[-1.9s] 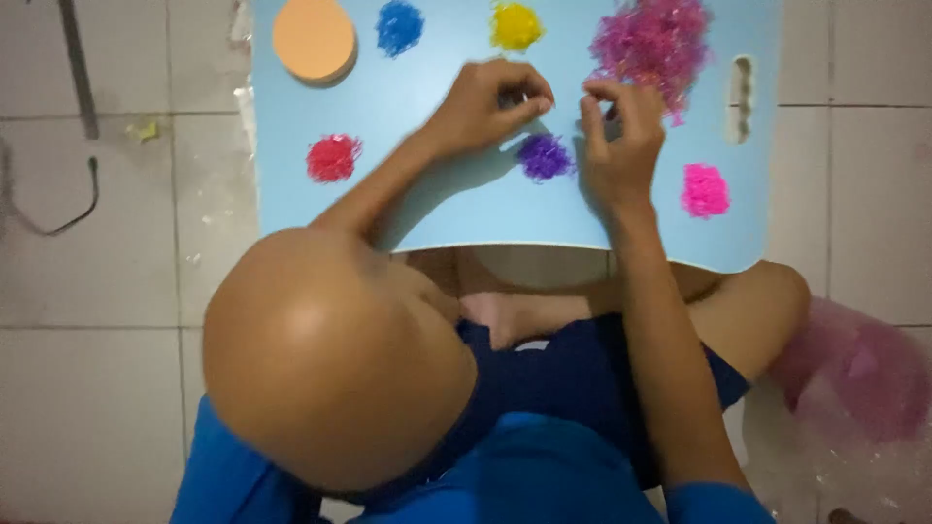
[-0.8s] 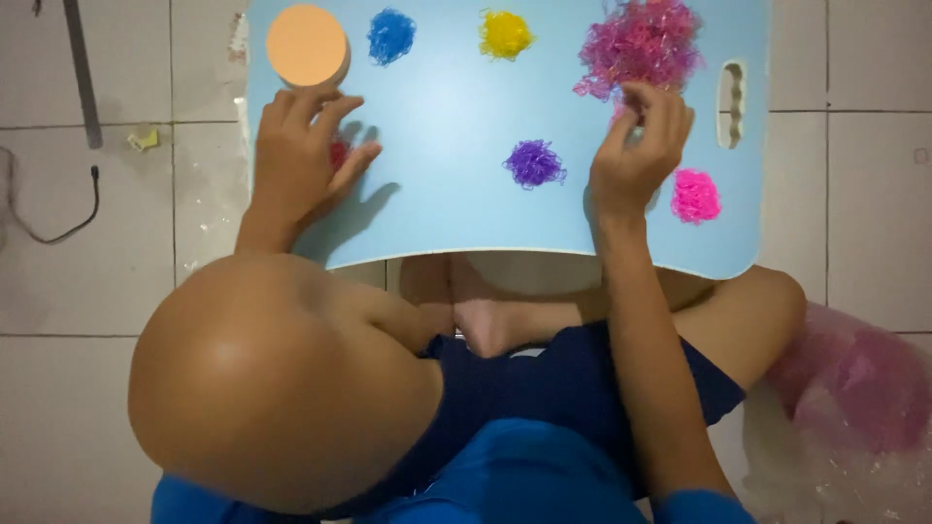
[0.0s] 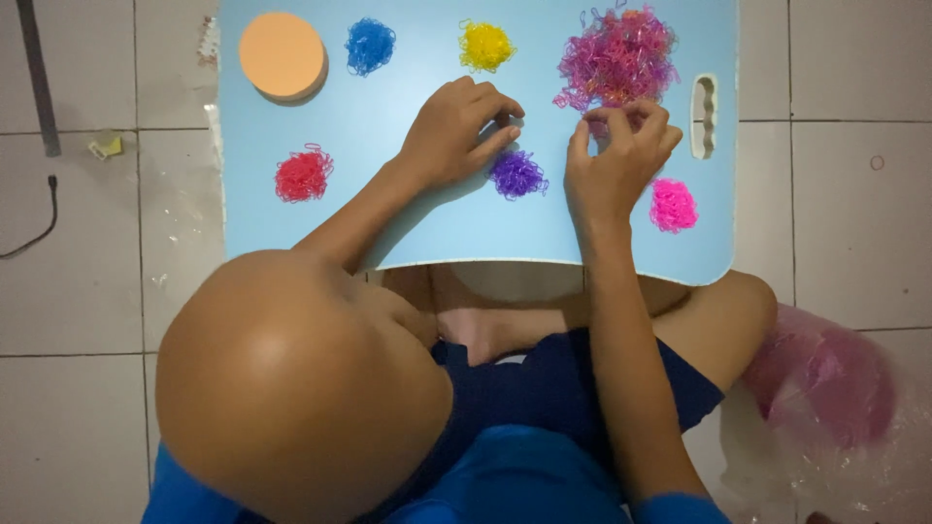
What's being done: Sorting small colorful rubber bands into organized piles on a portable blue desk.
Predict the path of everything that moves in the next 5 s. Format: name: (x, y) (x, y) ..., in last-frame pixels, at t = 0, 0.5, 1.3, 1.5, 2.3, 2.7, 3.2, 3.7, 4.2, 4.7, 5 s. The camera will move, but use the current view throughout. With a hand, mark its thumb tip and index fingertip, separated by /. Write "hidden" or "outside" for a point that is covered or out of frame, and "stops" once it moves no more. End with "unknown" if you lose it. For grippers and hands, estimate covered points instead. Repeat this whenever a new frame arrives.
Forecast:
small blue rubber band: hidden hidden hidden hidden hidden hidden (525, 131) (528, 133) (523, 132) (519, 132) (440, 42)
left hand: (514, 129)/(516, 114) (512, 127)/(515, 114) (512, 127)/(515, 113) (515, 128)/(517, 112) (514, 127)/(516, 111) (515, 128)/(518, 112) (521, 142)/(522, 124) (518, 136)/(516, 130) (515, 134)/(512, 131) (515, 132)/(508, 129) (430, 45)/(435, 45)
right hand: (587, 126)/(586, 121) (605, 122)/(601, 103) (584, 121)/(581, 115) (590, 119)/(587, 111) (588, 121)/(587, 108) (569, 118)/(573, 109) (526, 138)/(524, 130) (529, 135)/(526, 130) (526, 127)/(530, 131) (526, 129)/(529, 135) (540, 134)/(541, 130)

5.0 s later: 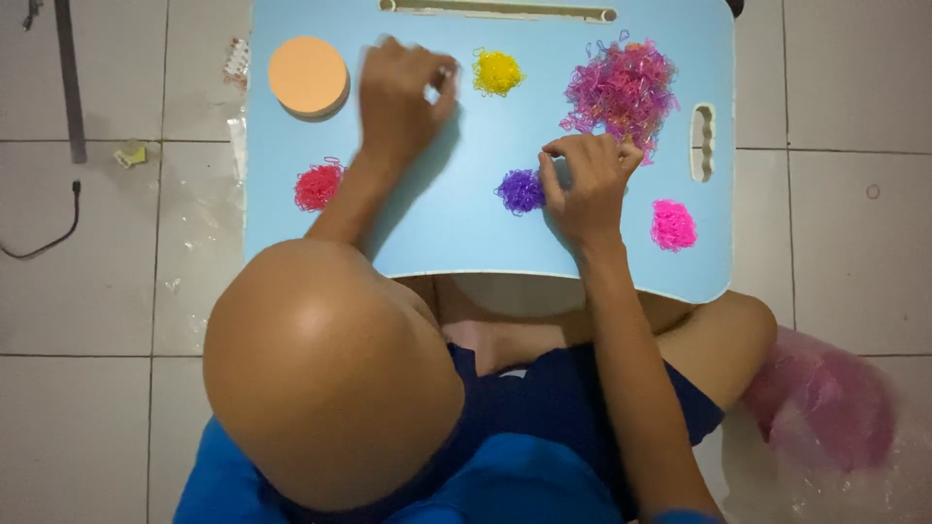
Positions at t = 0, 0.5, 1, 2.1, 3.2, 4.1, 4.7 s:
small yellow rubber band: hidden hidden hidden (563, 130) (476, 74) hidden hidden
left hand: (447, 71)/(451, 71) (456, 74)/(460, 62) (502, 139)/(500, 126) (508, 131)/(513, 113) (468, 80)/(470, 71) (533, 216)/(535, 205) (527, 158)/(533, 141)
right hand: (545, 154)/(546, 150) (608, 140)/(601, 128) (648, 149)/(650, 132) (568, 135)/(572, 121) (598, 135)/(595, 128) (640, 155)/(623, 133) (610, 173)/(605, 158)

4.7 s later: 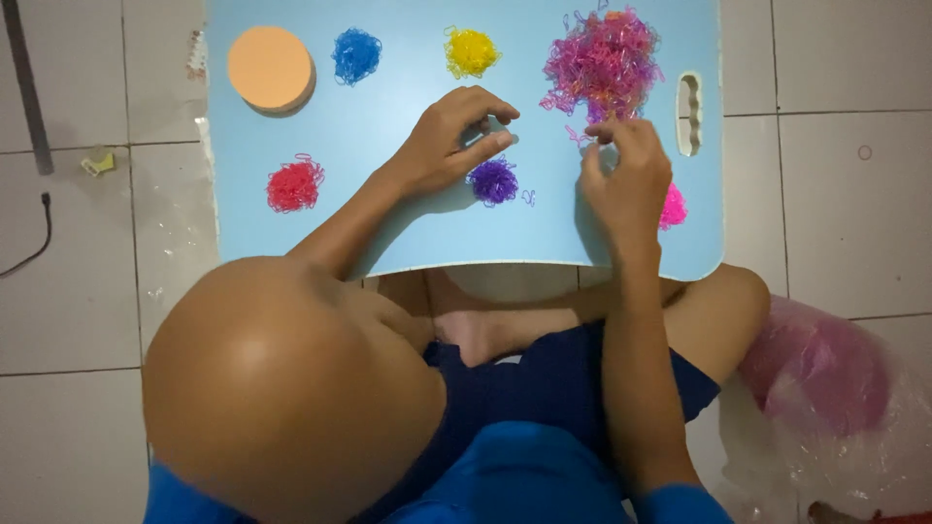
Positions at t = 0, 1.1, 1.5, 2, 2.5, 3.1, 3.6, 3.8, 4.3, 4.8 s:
small pink rubber band: hidden hidden (599, 134) (664, 163) (687, 164) (652, 153) (668, 164) (663, 166) hidden hidden
left hand: (507, 138)/(513, 119) (522, 183)/(529, 145) (521, 177)/(525, 142) (519, 174)/(524, 142) (520, 176)/(523, 138) (505, 149)/(513, 126) (521, 198)/(533, 157) (525, 225)/(533, 205) (511, 144)/(517, 111) (504, 131)/(509, 108)
right hand: (597, 149)/(591, 133) (590, 137)/(592, 131) (606, 136)/(602, 129) (668, 172)/(667, 164) (688, 176)/(692, 159) (655, 162)/(648, 145) (677, 170)/(669, 159) (671, 170)/(661, 161) (644, 163)/(646, 151) (567, 140)/(572, 121)

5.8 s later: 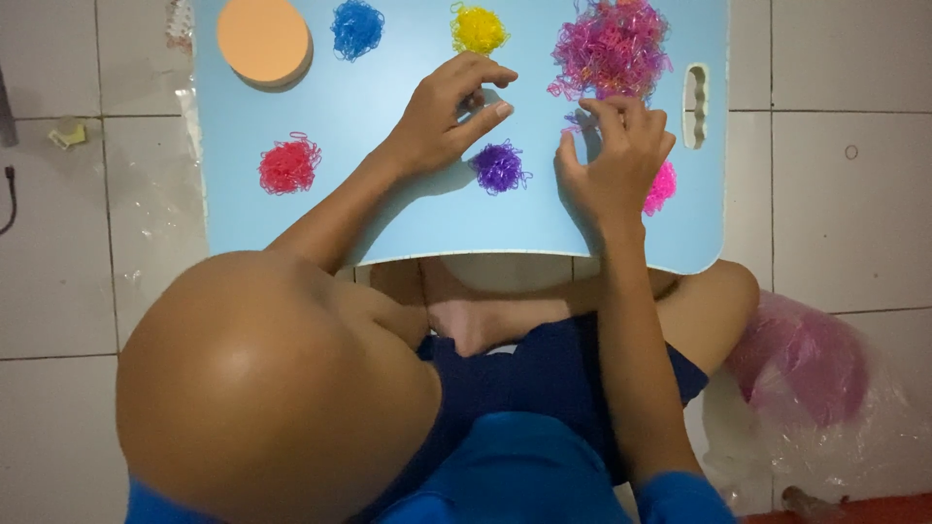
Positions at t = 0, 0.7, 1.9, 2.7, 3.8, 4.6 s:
small red rubber band: hidden hidden (584, 130) (584, 130) (582, 136) (517, 136)
left hand: (507, 110)/(514, 84) (509, 109)/(516, 86) (491, 93)/(509, 73) (496, 98)/(508, 80) (495, 105)/(506, 88) (503, 138)/(502, 135)
right hand: (568, 132)/(583, 101) (584, 112)/(585, 102) (473, 176)/(472, 148) (592, 136)/(588, 122) (594, 137)/(598, 130) (525, 143)/(529, 132)

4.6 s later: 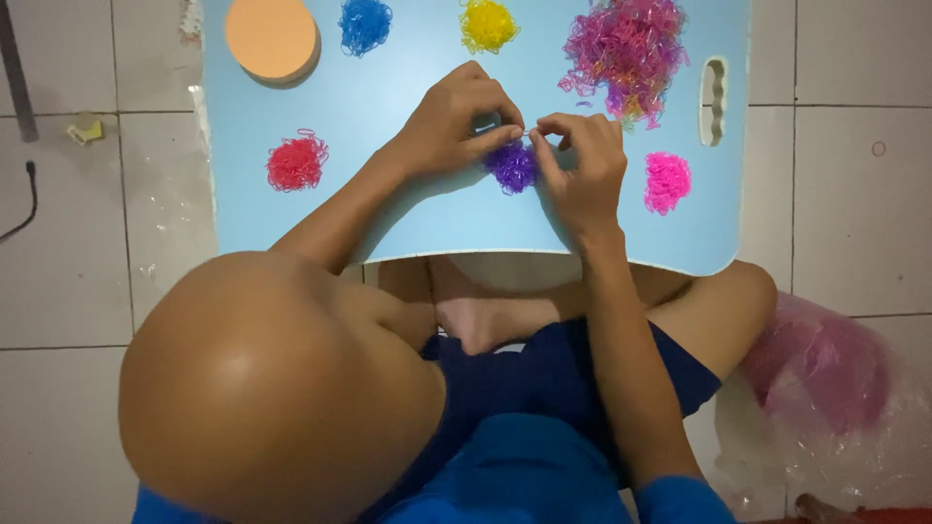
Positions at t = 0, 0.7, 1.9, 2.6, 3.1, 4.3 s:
small red rubber band: (527, 131) (525, 127) (515, 116) (427, 82) (292, 141) hidden
left hand: (514, 133)/(512, 129) (516, 131)/(513, 129) (512, 124)/(509, 117) (422, 88)/(416, 81) (284, 150)/(283, 139) (519, 95)/(520, 93)
right hand: (536, 138)/(540, 127) (530, 134)/(538, 123) (539, 129)/(546, 117) (538, 133)/(544, 124) (537, 135)/(542, 126) (633, 118)/(632, 98)

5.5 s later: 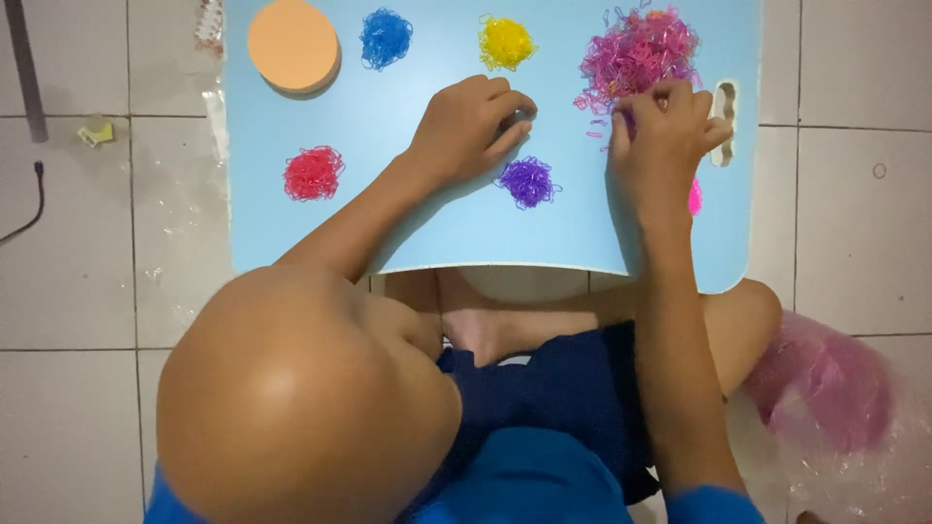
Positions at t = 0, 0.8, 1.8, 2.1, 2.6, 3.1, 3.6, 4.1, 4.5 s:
left hand: (522, 123)/(524, 113) (530, 124)/(534, 110) (378, 8)/outside (402, 45)/(407, 33) (358, 54)/(386, 8) (376, 59)/(405, 20) (474, 68)/(476, 51) (495, 74)/(463, 3) (501, 77)/(479, 4)
right hand: (618, 113)/(619, 108) (538, 127)/(547, 103) (549, 123)/(551, 117) (549, 125)/(551, 119) (550, 128)/(553, 120) (553, 127)/(556, 118) (646, 117)/(634, 99) (716, 121)/(712, 105) (674, 126)/(672, 109)

